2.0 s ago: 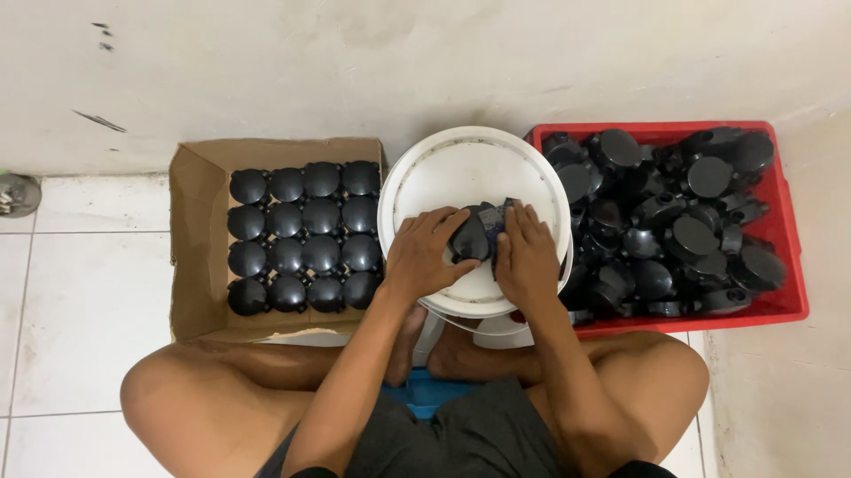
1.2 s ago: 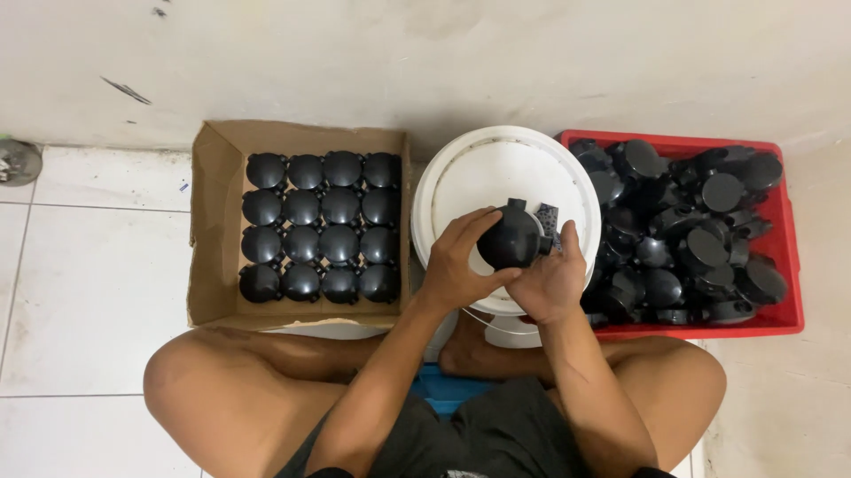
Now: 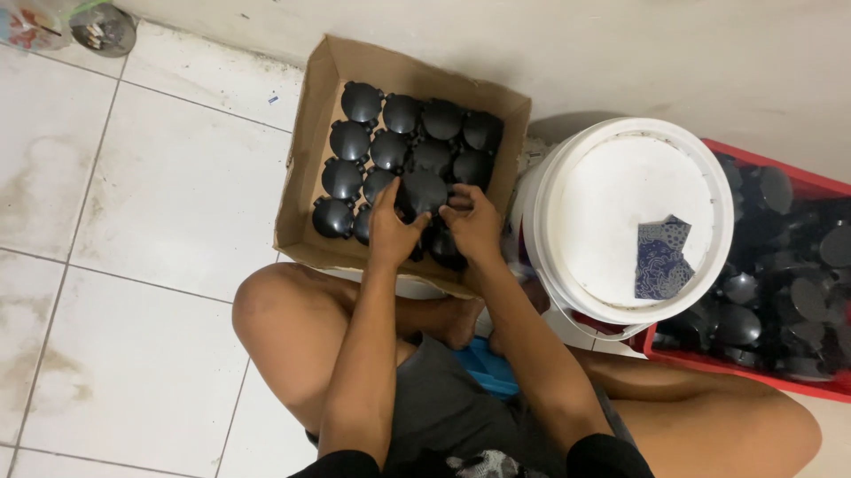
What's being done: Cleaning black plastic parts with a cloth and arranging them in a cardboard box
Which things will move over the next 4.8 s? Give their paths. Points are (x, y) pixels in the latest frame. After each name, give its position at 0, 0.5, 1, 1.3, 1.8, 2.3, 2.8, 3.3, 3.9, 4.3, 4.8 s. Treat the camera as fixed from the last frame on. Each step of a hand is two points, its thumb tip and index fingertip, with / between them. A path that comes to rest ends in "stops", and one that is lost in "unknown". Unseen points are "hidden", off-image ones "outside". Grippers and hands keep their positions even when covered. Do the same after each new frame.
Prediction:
round black plastic part: (424, 193) (409, 231) (408, 231) (413, 231) (414, 230) (420, 230) (440, 239) (463, 250) stops
left hand: (424, 215)/(396, 178) (395, 235)/(388, 229) (398, 239)/(391, 240) (404, 238)/(393, 235) (403, 238)/(394, 235) (413, 225)/(400, 203) (545, 252)/(547, 187) (785, 312)/(808, 246) (836, 208)/(802, 164) (788, 193)/(765, 160) (778, 241)/(744, 222)
right hand: (442, 207)/(456, 188) (420, 241)/(429, 232) (416, 244)/(423, 236) (419, 243)/(424, 234) (425, 242)/(427, 233) (437, 237)/(439, 226) (555, 225)/(545, 202) (816, 274)/(815, 255) outside (816, 195)/(833, 180) (796, 233)/(811, 210)

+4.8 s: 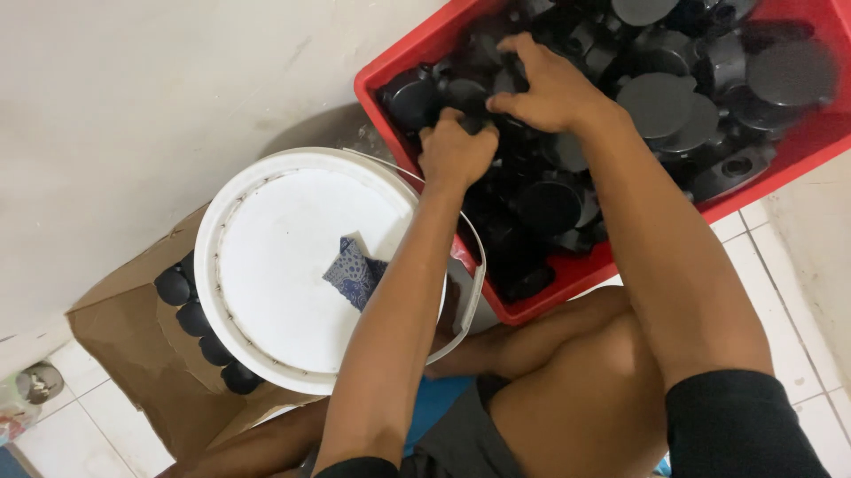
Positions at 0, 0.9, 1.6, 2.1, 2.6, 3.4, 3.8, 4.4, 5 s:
round black plastic part: (656, 106) (656, 106) (621, 94) (484, 123) (285, 280) (288, 322) (264, 348) (274, 338) (283, 349)
blue patterned cloth: (354, 275) (354, 275) (354, 275) (354, 275) (354, 275) (351, 279) (368, 291) (380, 244) (298, 324)
left hand: (492, 126)/(466, 117) (583, 153)/(557, 96) (596, 122)/(574, 72) (415, 164)/(404, 138) (234, 325)/(221, 313) (253, 360)/(247, 358) (244, 362)/(198, 346) (308, 391)/(227, 330) (304, 383)/(206, 329)
right hand: (492, 105)/(501, 48) (675, 78)/(699, 61) (666, 77)/(674, 65) (550, 114)/(546, 107) (336, 289)/(333, 280) (336, 334)/(318, 319) (331, 319)/(350, 303) (389, 276)/(388, 283) (283, 383)/(261, 335)

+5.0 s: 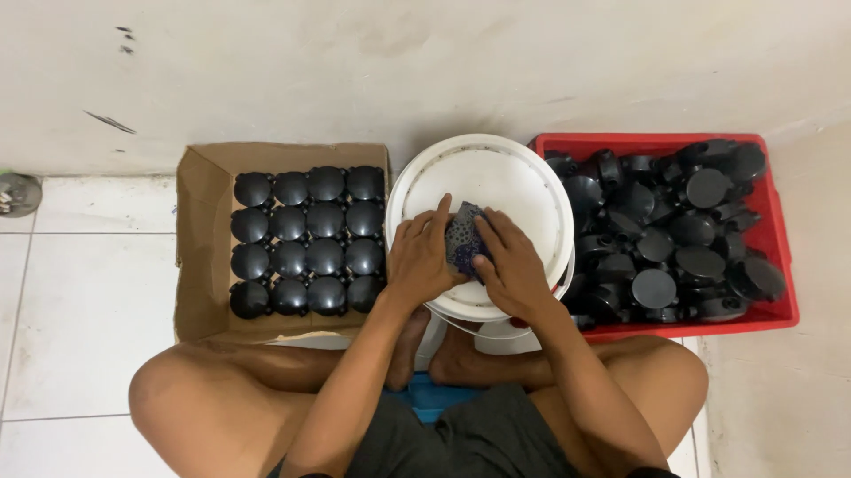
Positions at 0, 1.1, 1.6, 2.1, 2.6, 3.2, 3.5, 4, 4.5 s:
blue patterned cloth: (467, 238) (477, 232) (478, 242) (476, 246) (471, 226) (473, 225) (490, 234) (475, 244) (474, 230)
left hand: (465, 273)/(447, 193) (458, 267)/(446, 191) (453, 259)/(443, 191) (457, 253)/(440, 192) (445, 255)/(438, 190) (454, 262)/(442, 192) (463, 267)/(445, 191) (452, 260)/(440, 190) (449, 262)/(438, 192)
right hand: (477, 256)/(478, 218) (472, 260)/(483, 222) (465, 276)/(468, 240) (450, 290)/(455, 249) (443, 268)/(447, 229) (456, 260)/(455, 224) (471, 258)/(485, 222) (451, 283)/(466, 240) (446, 278)/(449, 238)

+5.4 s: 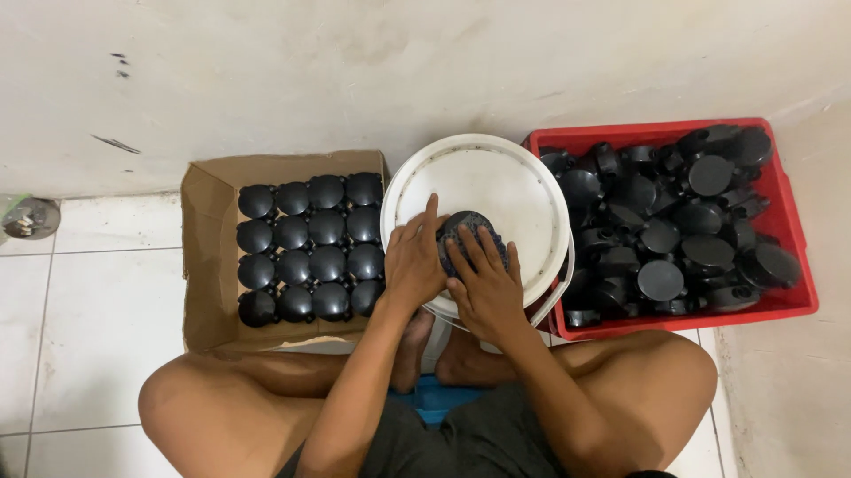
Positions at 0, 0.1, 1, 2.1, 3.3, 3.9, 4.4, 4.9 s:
blue patterned cloth: (473, 240) (469, 225) (468, 222) (466, 225) (464, 235) (463, 238) (467, 225) (478, 228)
left hand: (444, 259)/(433, 195) (444, 263)/(433, 195) (455, 266)/(435, 197) (451, 265)/(436, 199) (440, 260)/(439, 199) (439, 260)/(438, 201) (439, 262)/(436, 197) (459, 270)/(438, 197)
right hand: (447, 279)/(447, 241) (448, 257)/(450, 222) (459, 245)/(468, 208) (453, 248)/(463, 213) (447, 277)/(447, 242) (447, 277)/(446, 243) (436, 275)/(440, 235) (457, 257)/(471, 218)

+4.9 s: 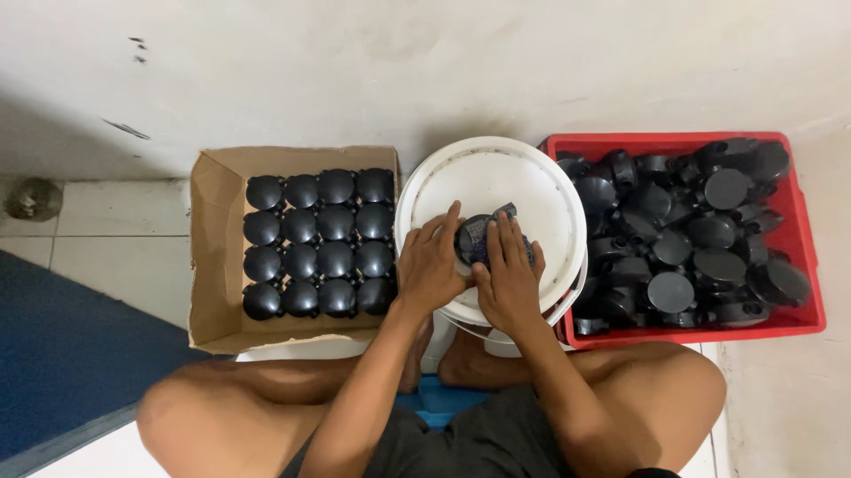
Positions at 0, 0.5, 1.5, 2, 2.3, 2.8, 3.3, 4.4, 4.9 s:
blue patterned cloth: (496, 234) (493, 238) (495, 247) (494, 251) (488, 219) (502, 226) (490, 241) (474, 215) (471, 219)
right hand: (474, 263)/(489, 224) (478, 262)/(490, 225) (478, 288)/(474, 251) (457, 298)/(465, 256) (460, 251)/(471, 215) (479, 253)/(492, 217) (451, 289)/(452, 251) (458, 242)/(453, 223) (461, 241)/(448, 227)

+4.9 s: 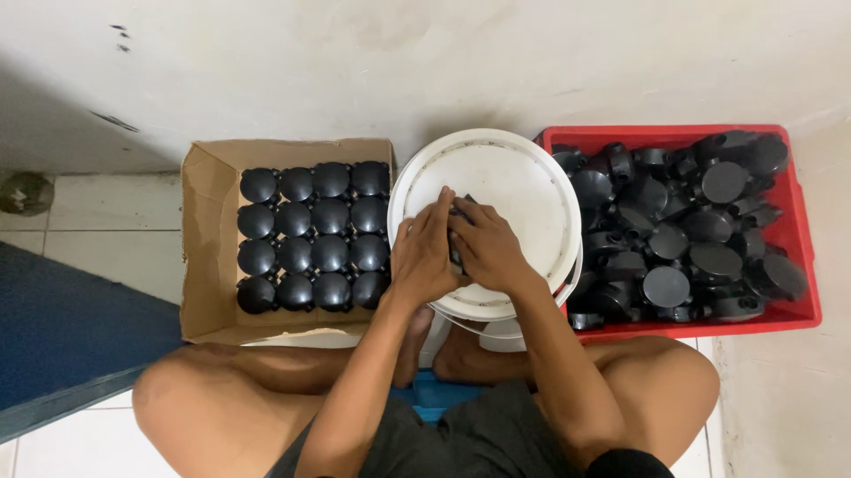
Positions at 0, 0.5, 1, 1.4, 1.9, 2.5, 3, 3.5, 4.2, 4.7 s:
round black plastic part: (463, 228) (477, 237) (472, 237) (475, 239) (479, 239) (477, 236) (478, 231) (483, 231) (480, 215) (480, 217)
blue patterned cloth: (464, 212) (490, 247) (489, 227) (498, 230) (511, 253) (510, 248) (516, 232) (517, 265) (522, 242) (493, 255)
left hand: (467, 276)/(446, 188) (457, 267)/(458, 202) (455, 266)/(459, 208) (471, 276)/(465, 211) (474, 276)/(475, 216) (480, 273)/(464, 216) (473, 261)/(460, 224) (477, 260)/(460, 227) (464, 245)/(466, 229) (449, 245)/(471, 229)
right hand: (454, 234)/(441, 220) (462, 296)/(465, 251) (448, 284)/(453, 236) (480, 251)/(497, 215) (479, 285)/(497, 245) (477, 284)/(491, 246) (483, 258)/(500, 220) (485, 291)/(496, 258) (516, 260)/(516, 238) (471, 278)/(472, 257)

